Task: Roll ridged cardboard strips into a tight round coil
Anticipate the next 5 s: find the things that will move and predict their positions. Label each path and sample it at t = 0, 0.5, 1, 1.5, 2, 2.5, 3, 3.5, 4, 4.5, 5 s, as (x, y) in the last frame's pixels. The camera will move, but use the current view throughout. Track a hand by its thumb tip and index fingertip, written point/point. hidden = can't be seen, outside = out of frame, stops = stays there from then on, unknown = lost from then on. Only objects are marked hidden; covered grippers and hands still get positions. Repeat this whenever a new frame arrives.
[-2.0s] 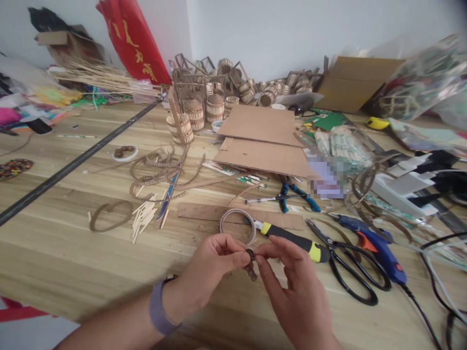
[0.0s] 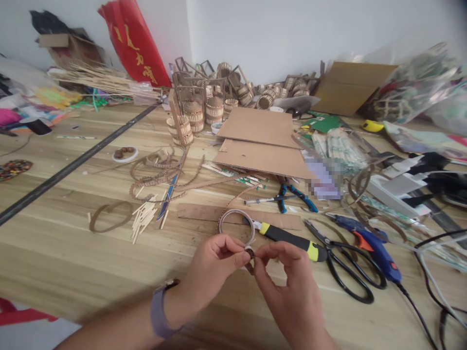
small rolled cardboard coil: (250, 256) (249, 255) (250, 257) (249, 255) (251, 260) (255, 268) (249, 262) (241, 243) (242, 247) (240, 247) (249, 257)
white tape backing scrap: (249, 248) (249, 248) (250, 251) (249, 248) (252, 253) (262, 265) (258, 251) (249, 275) stops
left hand: (254, 255)/(242, 258) (254, 256)/(242, 259) (252, 257)/(244, 261) (251, 254)/(242, 257) (252, 259)/(245, 263) (260, 268)/(246, 267) (254, 263)/(238, 261) (247, 245)/(233, 246) (249, 248)/(236, 243) (249, 249)/(228, 244) (253, 257)/(227, 250)
right hand: (261, 256)/(265, 254) (263, 256)/(266, 256) (260, 259)/(266, 257) (264, 256)/(265, 256) (265, 258)/(270, 262) (271, 258)/(271, 261) (272, 253)/(269, 255) (272, 257)/(267, 256) (252, 279)/(242, 287) (255, 285)/(249, 301) (271, 269)/(281, 286)

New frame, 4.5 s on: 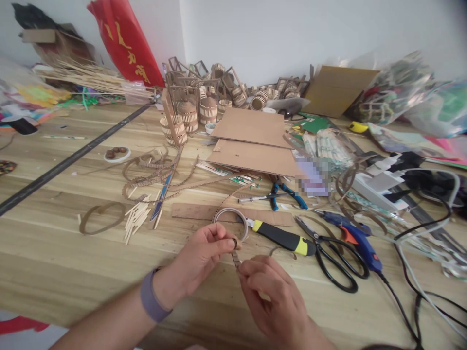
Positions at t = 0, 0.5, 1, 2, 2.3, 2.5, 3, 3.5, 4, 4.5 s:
small rolled cardboard coil: (233, 243) (241, 252) (242, 259) (244, 264) (245, 265) (245, 266) (244, 255) (229, 232) (205, 209) (203, 206)
left hand: (241, 245)/(221, 241) (245, 252)/(220, 247) (241, 261)/(217, 257) (238, 263)/(235, 281) (239, 268)/(235, 292) (236, 259)/(240, 275) (240, 257)/(248, 250) (225, 234)/(231, 234) (206, 209)/(206, 205) (205, 208)/(204, 204)
right hand: (247, 279)/(241, 295) (262, 263)/(271, 278) (261, 261)/(269, 271) (247, 263)/(245, 234) (244, 278)/(243, 229) (248, 273)/(247, 228) (243, 256)/(250, 232) (265, 233)/(255, 228) (227, 235)/(216, 236) (241, 220)/(225, 224)

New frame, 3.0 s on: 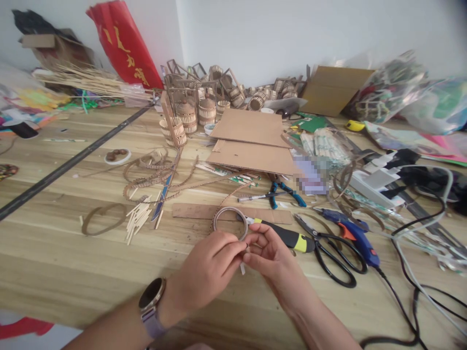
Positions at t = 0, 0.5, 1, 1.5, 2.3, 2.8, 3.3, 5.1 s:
small rolled cardboard coil: (244, 252) (229, 230) (206, 208) (204, 205) (249, 260) (224, 222) (240, 246) (247, 265)
long ridged cardboard strip: hidden hidden hidden (230, 221) (254, 304) (191, 285) (180, 310) (174, 317)
left hand: (240, 254)/(248, 248) (225, 232)/(231, 232) (207, 207)/(206, 204) (205, 207)/(205, 203) (251, 264)/(251, 262) (228, 225)/(228, 223) (241, 250)/(243, 247) (247, 270)/(251, 265)
right hand: (243, 253)/(250, 230) (265, 231)/(255, 226) (227, 234)/(217, 234) (240, 217)/(225, 222) (243, 226)/(241, 226) (328, 251)/(323, 238) unknown

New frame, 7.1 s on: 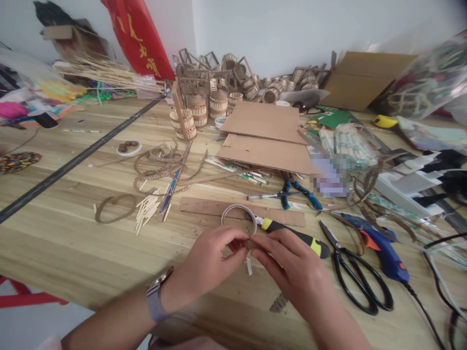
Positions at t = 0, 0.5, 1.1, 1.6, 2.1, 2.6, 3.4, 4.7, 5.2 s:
small rolled cardboard coil: (248, 245) (248, 246) (249, 249) (252, 255) (254, 263) (249, 252) (251, 276) (243, 248) (245, 249)
long ridged cardboard strip: (282, 300) (281, 300) (278, 299) (271, 291) (266, 283) hidden hidden (335, 301) (280, 304)
left hand: (243, 248)/(250, 245) (247, 251)/(254, 246) (252, 250)/(242, 247) (255, 255)/(246, 240) (255, 261)/(264, 270) (261, 264)/(257, 258) (248, 286)/(249, 275) (253, 264)/(257, 252) (255, 258)/(258, 242)
right hand: (257, 250)/(249, 239) (257, 248)/(251, 243) (255, 252)/(248, 244) (255, 259)/(248, 248) (258, 265)/(248, 246) (257, 253)/(247, 248) (260, 277)/(246, 263) (253, 263)/(255, 255) (265, 264)/(257, 265)

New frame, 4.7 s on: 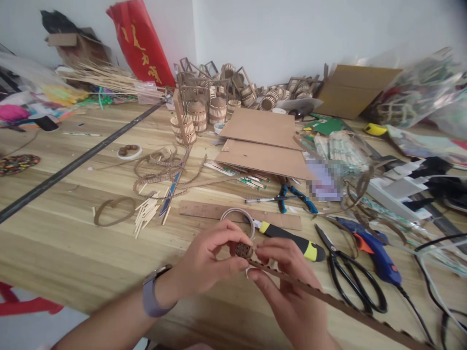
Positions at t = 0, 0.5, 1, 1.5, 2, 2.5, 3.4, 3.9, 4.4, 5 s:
long ridged cardboard strip: (328, 299) (277, 305) (286, 300) (291, 305) (279, 310) (282, 300) (281, 308) (273, 302) (279, 301) (279, 301)
thin roll of double-sided tape: (237, 227) (237, 227) (237, 227) (238, 226) (238, 226) (231, 218) (235, 223) (236, 216) stops
short piece of white tape: hidden hidden hidden hidden hidden hidden hidden (276, 228) (255, 240) (252, 243)
left hand: (251, 265)/(255, 253) (253, 260)/(256, 244) (245, 252)/(253, 243) (242, 249)/(243, 250) (240, 261)/(246, 255) (234, 249)/(240, 243) (240, 260)/(242, 254) (238, 251)/(246, 245) (245, 256)/(244, 248) (242, 256)/(244, 252)
right hand: (251, 265)/(253, 256) (262, 265)/(255, 266) (252, 259)/(248, 257) (247, 243)/(238, 221) (254, 236)/(266, 207) (266, 230)/(271, 210) (257, 237)/(252, 225) (280, 223)/(286, 211) (257, 240)/(261, 218) (254, 245)/(259, 222)

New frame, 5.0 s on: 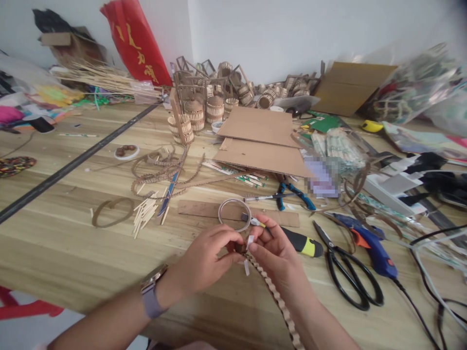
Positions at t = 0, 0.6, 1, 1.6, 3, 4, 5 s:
small rolled cardboard coil: (240, 248) (239, 247) (240, 247) (240, 250) (241, 253) (240, 251) (233, 239)
short piece of white tape: (250, 241) (258, 242) (249, 243) (248, 243) (246, 246) (244, 244) (234, 236)
left hand: (241, 253)/(243, 250) (243, 253)/(244, 249) (242, 255)/(245, 249) (243, 257)/(244, 252) (239, 255)/(234, 275) (239, 255)/(239, 266) (242, 247)/(237, 248)
right hand: (252, 242)/(257, 219) (261, 239)/(264, 221) (252, 241)/(253, 226) (247, 246)/(252, 225) (247, 246)/(250, 225) (243, 241)/(242, 234) (242, 263)/(230, 230)

